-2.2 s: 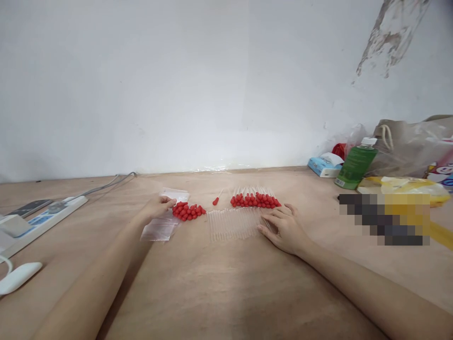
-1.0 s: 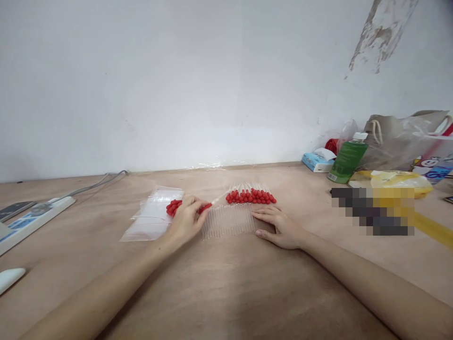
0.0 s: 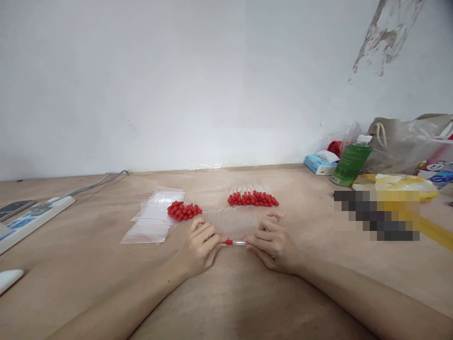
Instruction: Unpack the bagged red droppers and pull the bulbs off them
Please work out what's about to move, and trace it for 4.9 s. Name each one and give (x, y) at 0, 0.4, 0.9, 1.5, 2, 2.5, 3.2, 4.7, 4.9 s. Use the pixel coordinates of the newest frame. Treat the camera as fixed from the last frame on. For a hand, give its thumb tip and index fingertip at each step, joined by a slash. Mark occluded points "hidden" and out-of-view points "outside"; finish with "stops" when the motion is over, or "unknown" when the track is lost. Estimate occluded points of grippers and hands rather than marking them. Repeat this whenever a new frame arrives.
red dropper bulb: (227, 243) (211, 225) (212, 223) (247, 229) (276, 209) (275, 210) (276, 213) hidden hidden
clear dropper tube: (241, 243) (262, 211) hidden hidden hidden hidden hidden hidden hidden
red dropper bulb: hidden hidden hidden hidden (231, 198) (225, 195) (215, 221) (207, 239) (199, 220)
clear dropper tube: hidden hidden hidden hidden hidden (232, 189) (235, 216) (253, 219) (263, 210)
left hand: (217, 240)/(222, 240) (206, 231)/(215, 221) (206, 230)/(214, 218) (240, 234)/(244, 230) (233, 202)/(231, 196) (230, 200)/(227, 195) (211, 223)/(213, 215) (201, 241)/(210, 233) (191, 227)/(200, 214)
right hand: (254, 243)/(249, 244) (269, 212)/(264, 211) (259, 222)/(257, 217) (254, 233)/(249, 223) (278, 212)/(276, 213) (278, 212)/(277, 210) (265, 219)/(266, 202) (263, 223)/(256, 219) (270, 215)/(268, 216)

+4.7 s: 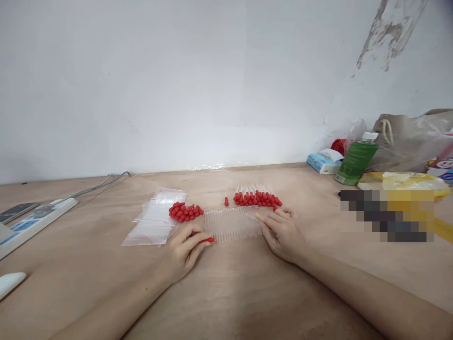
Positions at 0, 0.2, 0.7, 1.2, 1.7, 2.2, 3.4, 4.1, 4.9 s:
red dropper bulb: (209, 240) (201, 220) (164, 206) (179, 204) stops
clear dropper tube: (256, 219) (266, 209) hidden hidden hidden hidden hidden hidden hidden
red dropper bulb: (226, 202) (226, 202) (226, 202) (226, 202) (223, 215) (218, 230) (230, 249) (160, 196) (165, 201)
clear dropper tube: (226, 192) (226, 192) (226, 192) (226, 192) (230, 202) (235, 215) (243, 248) (269, 211) hidden
left hand: (203, 242)/(212, 234) (193, 228)/(202, 215) (162, 208)/(158, 202) (168, 208)/(166, 202) (229, 198)/(219, 203) (216, 230)/(214, 232) (224, 248)/(225, 251) (159, 199)/(154, 191) unknown
right hand: (266, 223)/(259, 219) (274, 215)/(271, 216) (263, 221)/(264, 221) (261, 228)/(262, 217) (278, 210)/(276, 207) (263, 230)/(263, 210) (256, 245)/(253, 248) (277, 215)/(275, 215) (272, 216)/(270, 220)

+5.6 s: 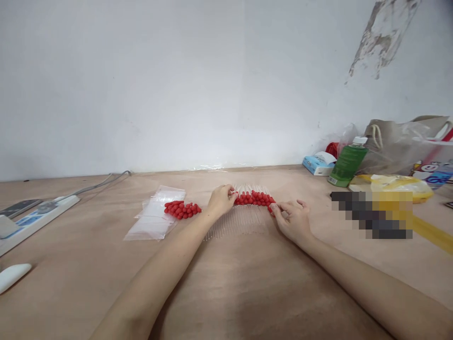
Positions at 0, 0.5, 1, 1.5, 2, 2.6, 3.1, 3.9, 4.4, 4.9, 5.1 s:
red dropper bulb: (231, 193) (230, 188) (225, 231) (227, 242) (228, 246) (183, 213) (170, 198) (173, 202) (173, 202) hidden hidden
clear dropper tube: (240, 189) (238, 180) (242, 231) (240, 241) (239, 245) (264, 211) hidden hidden hidden hidden hidden
red dropper bulb: hidden hidden hidden hidden hidden hidden hidden hidden (228, 188) (212, 226) (219, 231)
clear dropper tube: hidden hidden hidden hidden hidden hidden hidden hidden (232, 181) (232, 222) (235, 231)
left hand: (236, 194)/(236, 193) (227, 191)/(225, 189) (216, 236)/(221, 232) (228, 245)/(230, 240) (225, 246)/(225, 250) (189, 210)/(194, 201) (171, 199)/(168, 197) (232, 192)/(228, 194) (229, 191)/(226, 188) (213, 230)/(214, 228) (221, 232)/(221, 232)
right hand: (272, 206)/(270, 211) (269, 210)/(267, 208) (246, 238)/(241, 226) (243, 240)/(240, 240) (245, 245)/(244, 248) (272, 213)/(270, 210) (268, 215)/(266, 216) (270, 207)/(270, 211) (270, 207)/(270, 210) (245, 233)/(241, 210) (239, 235)/(232, 222)

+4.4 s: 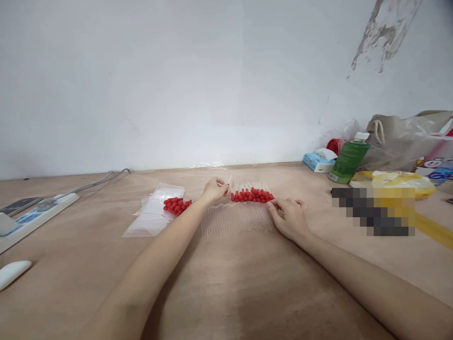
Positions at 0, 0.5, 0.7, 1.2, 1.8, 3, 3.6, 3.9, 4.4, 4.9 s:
red dropper bulb: (227, 186) (211, 224) (217, 228) (222, 236) (192, 212) hidden hidden hidden hidden hidden
clear dropper tube: (231, 178) (231, 219) (234, 228) (235, 236) (263, 215) hidden hidden hidden hidden hidden
red dropper bulb: hidden hidden hidden hidden hidden hidden (233, 194) (228, 191) (236, 230) (240, 232)
clear dropper tube: hidden hidden hidden hidden hidden hidden hidden hidden (234, 214) (230, 232)
left hand: (228, 188)/(225, 186) (212, 228)/(213, 225) (220, 230)/(220, 229) (217, 237)/(218, 239) (192, 217)/(194, 215) (204, 191)/(202, 195) (237, 198)/(237, 195) (228, 193)/(230, 192) (232, 243)/(237, 243) (229, 233)/(232, 230)
right hand: (269, 204)/(269, 208) (244, 230)/(240, 208) (237, 233)/(231, 220) (242, 236)/(237, 236) (265, 217)/(261, 216) (270, 213)/(269, 213) (262, 217)/(265, 213) (264, 213)/(265, 213) (238, 230)/(235, 238) (245, 232)/(241, 230)

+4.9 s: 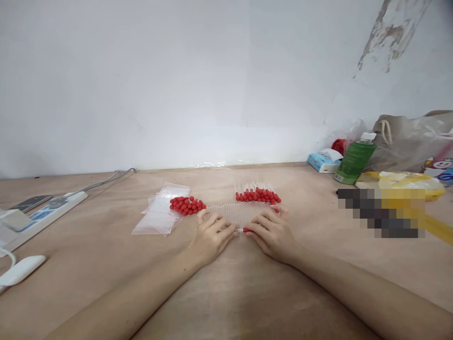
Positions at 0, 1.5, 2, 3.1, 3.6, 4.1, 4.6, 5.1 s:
red dropper bulb: (247, 230) (276, 204) stops
clear dropper tube: (236, 230) (211, 210) hidden hidden hidden hidden hidden hidden
red dropper bulb: hidden hidden (279, 198) (275, 179) (249, 224) (248, 231) (246, 239) (280, 196)
clear dropper tube: hidden hidden hidden (261, 181) (228, 216) (234, 231) (235, 237) (212, 203)
left hand: (235, 231)/(238, 228) (207, 219)/(213, 216) (218, 228)/(218, 213) (215, 235)/(218, 221) (214, 224)/(217, 211) (231, 232)/(234, 230) (232, 235)/(235, 236) (204, 215)/(213, 203)
right hand: (251, 230)/(247, 228) (280, 205)/(282, 208) (280, 197)/(280, 198) (279, 182)/(275, 180) (260, 230)/(252, 227) (248, 234)/(245, 230) (252, 241)/(247, 242) (284, 199)/(279, 193)

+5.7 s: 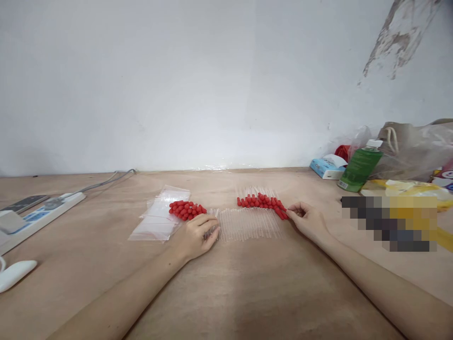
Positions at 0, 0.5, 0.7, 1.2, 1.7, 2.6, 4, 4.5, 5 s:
red dropper bulb: hidden (284, 205) (284, 205) (286, 206) (276, 216) (248, 245) (286, 210) hidden hidden
clear dropper tube: hidden hidden (292, 198) hidden hidden (234, 245) (221, 226) hidden hidden
left hand: (216, 230)/(222, 224) (216, 237)/(228, 223) (216, 237)/(227, 224) (219, 242)/(224, 224) (215, 236)/(220, 219) (227, 246)/(227, 246) (224, 235)/(227, 222) (222, 235)/(228, 224) (223, 237)/(229, 225)
right hand: (289, 211)/(288, 212) (288, 207)/(287, 209) (289, 200)/(292, 203) (283, 198)/(286, 197) unknown

